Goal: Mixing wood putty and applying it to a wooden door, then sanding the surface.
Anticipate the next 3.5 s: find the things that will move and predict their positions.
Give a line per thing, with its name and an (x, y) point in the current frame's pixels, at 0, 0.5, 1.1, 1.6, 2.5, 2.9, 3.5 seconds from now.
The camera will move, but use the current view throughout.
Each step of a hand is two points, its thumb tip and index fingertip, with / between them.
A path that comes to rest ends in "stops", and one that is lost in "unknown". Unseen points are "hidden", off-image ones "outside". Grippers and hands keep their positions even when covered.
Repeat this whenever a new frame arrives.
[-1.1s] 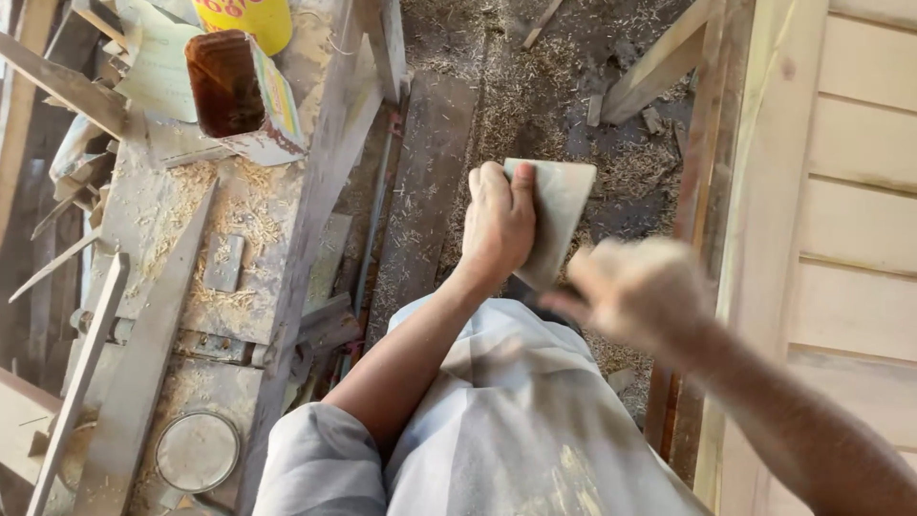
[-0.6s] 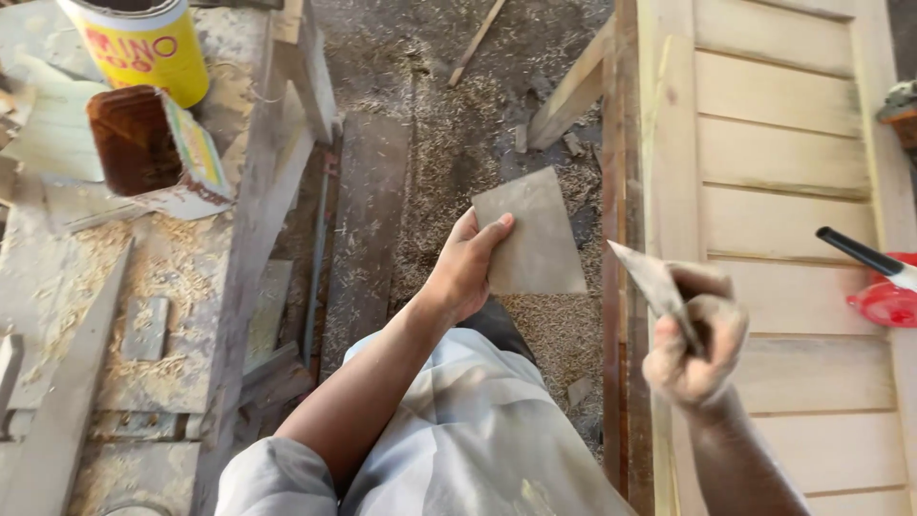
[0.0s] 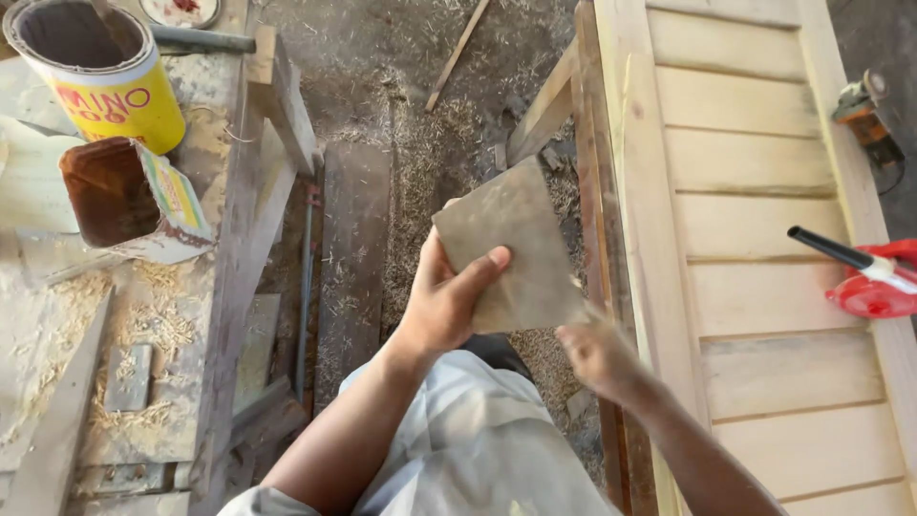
flat square metal scraper plate: (513, 251) (540, 274) (522, 198) (558, 144) (402, 9) outside (182, 41)
putty scraper with black grip: (592, 311) (601, 291) (613, 264) (630, 184) (449, 49) outside (195, 35)
left hand: (507, 251)/(496, 208) (541, 277)/(540, 240) (526, 198)/(518, 172) (553, 171)/(561, 143) (415, 25)/(413, 26) outside/(278, 8) outside/(216, 20)
right hand: (574, 332)/(554, 309) (597, 225)/(589, 244) (589, 263)/(623, 237) (633, 165)/(637, 161) (456, 29)/(460, 28) outside (193, 28)/(175, 12)

